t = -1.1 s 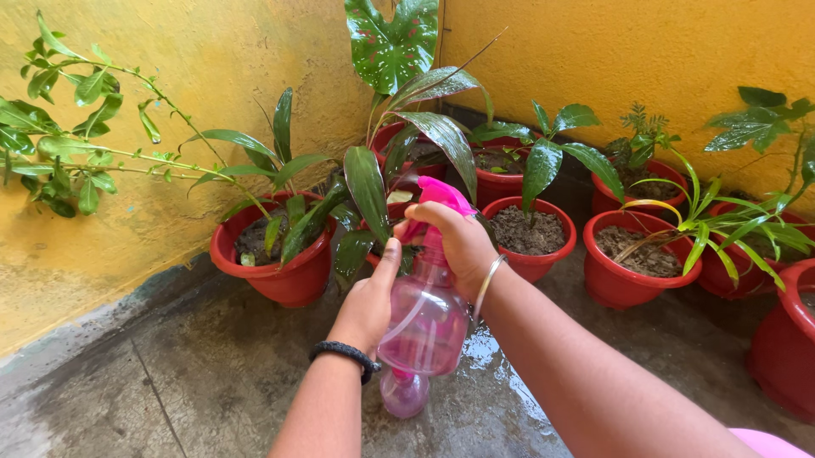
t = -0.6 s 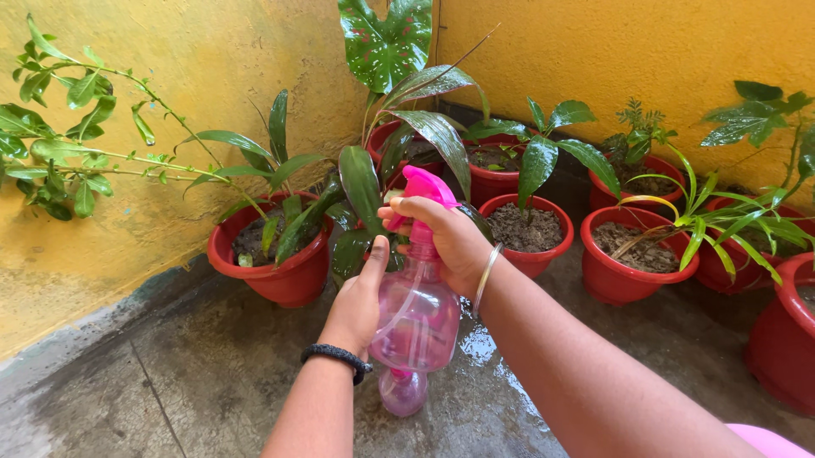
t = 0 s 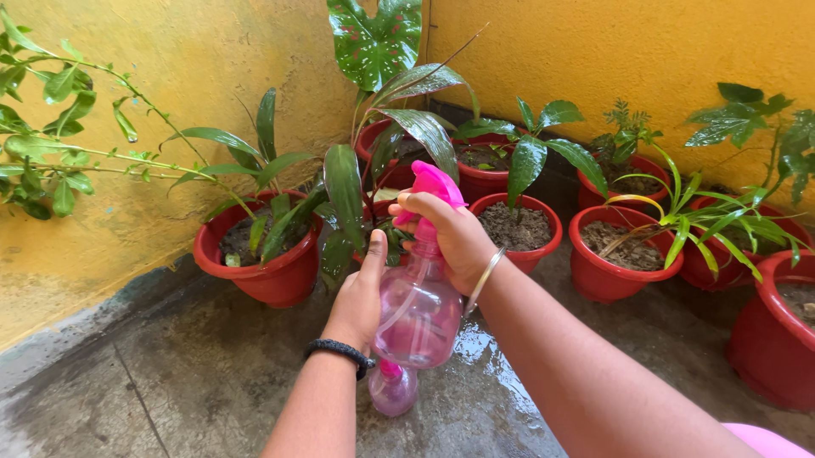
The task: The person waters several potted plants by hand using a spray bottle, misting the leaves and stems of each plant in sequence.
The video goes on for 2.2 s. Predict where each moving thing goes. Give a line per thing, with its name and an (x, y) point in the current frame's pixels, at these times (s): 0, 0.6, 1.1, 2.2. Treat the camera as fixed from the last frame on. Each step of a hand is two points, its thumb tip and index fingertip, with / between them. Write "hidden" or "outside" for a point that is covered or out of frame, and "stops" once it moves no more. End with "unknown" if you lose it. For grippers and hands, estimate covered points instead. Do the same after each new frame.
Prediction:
pink translucent spray bottle with trigger: (420, 282) (457, 279) (463, 293) (417, 290)
left hand: (373, 233)/(409, 270) (412, 231)/(432, 261) (424, 239)/(435, 280) (383, 242)/(398, 298)
right hand: (411, 194)/(401, 196) (451, 196)/(442, 195) (461, 212)/(457, 217) (407, 205)/(399, 209)

